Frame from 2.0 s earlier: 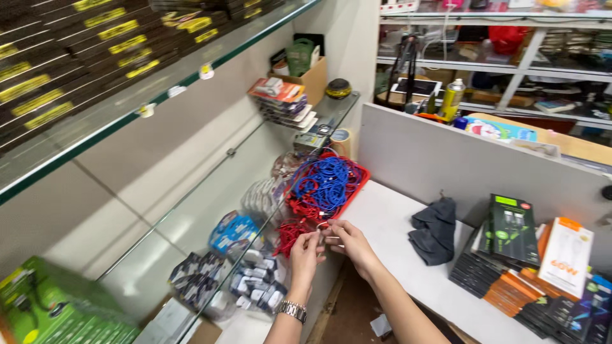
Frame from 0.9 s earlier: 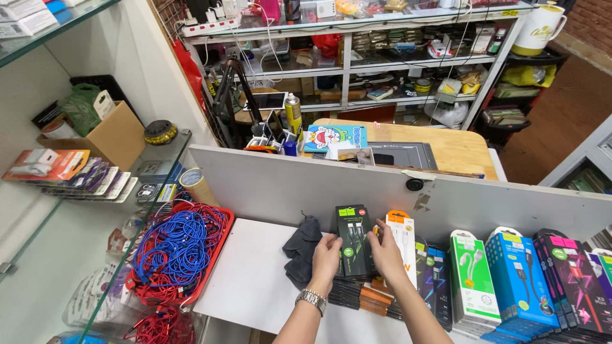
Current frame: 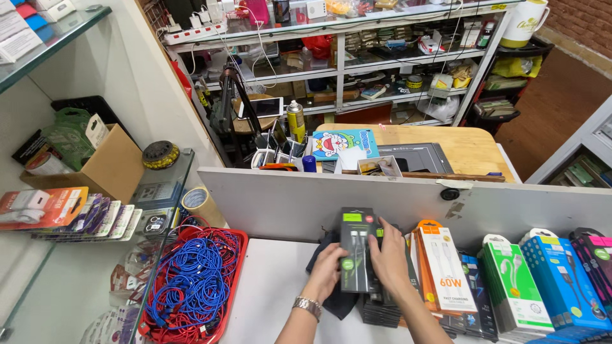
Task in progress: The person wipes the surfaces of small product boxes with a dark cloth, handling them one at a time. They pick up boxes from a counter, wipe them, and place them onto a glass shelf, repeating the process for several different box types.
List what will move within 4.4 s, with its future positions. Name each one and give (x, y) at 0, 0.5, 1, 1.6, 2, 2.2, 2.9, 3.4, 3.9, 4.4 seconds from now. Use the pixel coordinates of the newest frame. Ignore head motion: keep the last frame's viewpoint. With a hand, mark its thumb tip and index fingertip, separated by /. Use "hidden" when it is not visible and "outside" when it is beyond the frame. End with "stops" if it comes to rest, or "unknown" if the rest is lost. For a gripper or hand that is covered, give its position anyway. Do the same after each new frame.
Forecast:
dark grey cloth: (330, 277) (324, 269) (329, 242) (335, 257) (382, 255) (417, 245) (405, 267) (418, 268) (416, 255) (405, 236)
black and green cable box: (358, 250) (273, 267) (311, 261) (323, 253) (323, 284) (325, 294) (370, 322) stops
black and green cable box: (380, 258) (380, 258) (380, 258) (380, 258) (380, 258) (380, 258) (386, 249) (387, 252) (390, 274) (388, 251)
left hand: (345, 252)/(348, 245) (280, 272)/(282, 267) (325, 264)/(325, 251) (306, 233)/(328, 234) (292, 238)/(308, 237) (310, 254)/(311, 255) (380, 245)/(369, 235) (388, 237)/(382, 234) (371, 236)/(379, 228) (387, 252)/(383, 226)
right hand: (372, 239)/(384, 220) (325, 298)/(323, 285) (323, 254)/(319, 237) (317, 268)/(321, 235) (389, 232)/(404, 218) (451, 233)/(453, 229) (399, 265)/(417, 239) (417, 263)/(426, 238) (411, 240)/(420, 220) (400, 220)/(410, 208)

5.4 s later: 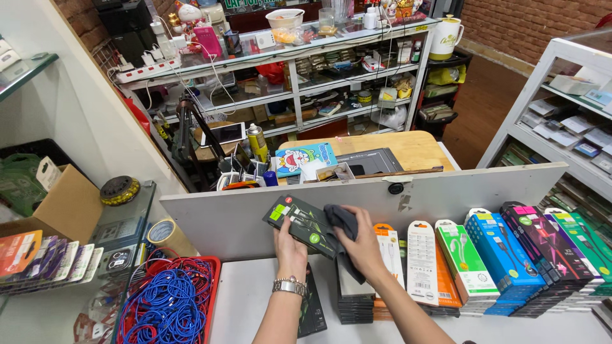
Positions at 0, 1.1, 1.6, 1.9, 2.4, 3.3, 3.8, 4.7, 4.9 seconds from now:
dark grey cloth: (342, 234) (398, 225) (364, 244) (364, 244) (365, 234) (362, 244) (376, 233) (351, 235) (366, 219)
black and green cable box: (304, 226) (300, 284) (300, 284) (300, 284) (300, 284) (300, 284) (300, 284) hidden hidden
white cable box with yellow label: (352, 280) (356, 261) (350, 241) (349, 246) (348, 258) (283, 261) (296, 279) stops
black and green cable box: hidden hidden hidden hidden hidden (351, 271) (351, 271) (332, 240) (345, 243)
left hand: (286, 216)/(283, 209) (355, 257)/(335, 248) (354, 253)/(349, 235) (356, 256)/(352, 240) (348, 255)/(346, 238) (277, 252)/(270, 243) (295, 271)/(277, 258) (331, 232)/(329, 235) (341, 229)/(345, 228)
right hand: (336, 228)/(343, 208) (408, 213)/(415, 209) (356, 232)/(372, 214) (350, 235)/(370, 214) (361, 222)/(371, 216) (363, 228)/(371, 219) (380, 222)/(387, 217) (341, 240)/(355, 214) (359, 226)/(373, 205)

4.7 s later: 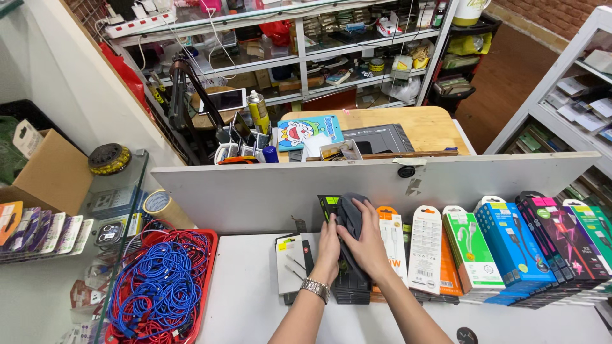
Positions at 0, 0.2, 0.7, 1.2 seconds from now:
dark grey cloth: (352, 222) (370, 206) (358, 220) (362, 216)
black and green cable box: (332, 225) (345, 231) (343, 219) (345, 234)
left hand: (332, 216)/(329, 217) (342, 215)/(347, 213) (343, 233)/(343, 213) (343, 246)/(340, 229)
right hand: (342, 226)/(358, 200) (362, 213)/(378, 191) (348, 209)/(366, 188) (359, 207)/(371, 194)

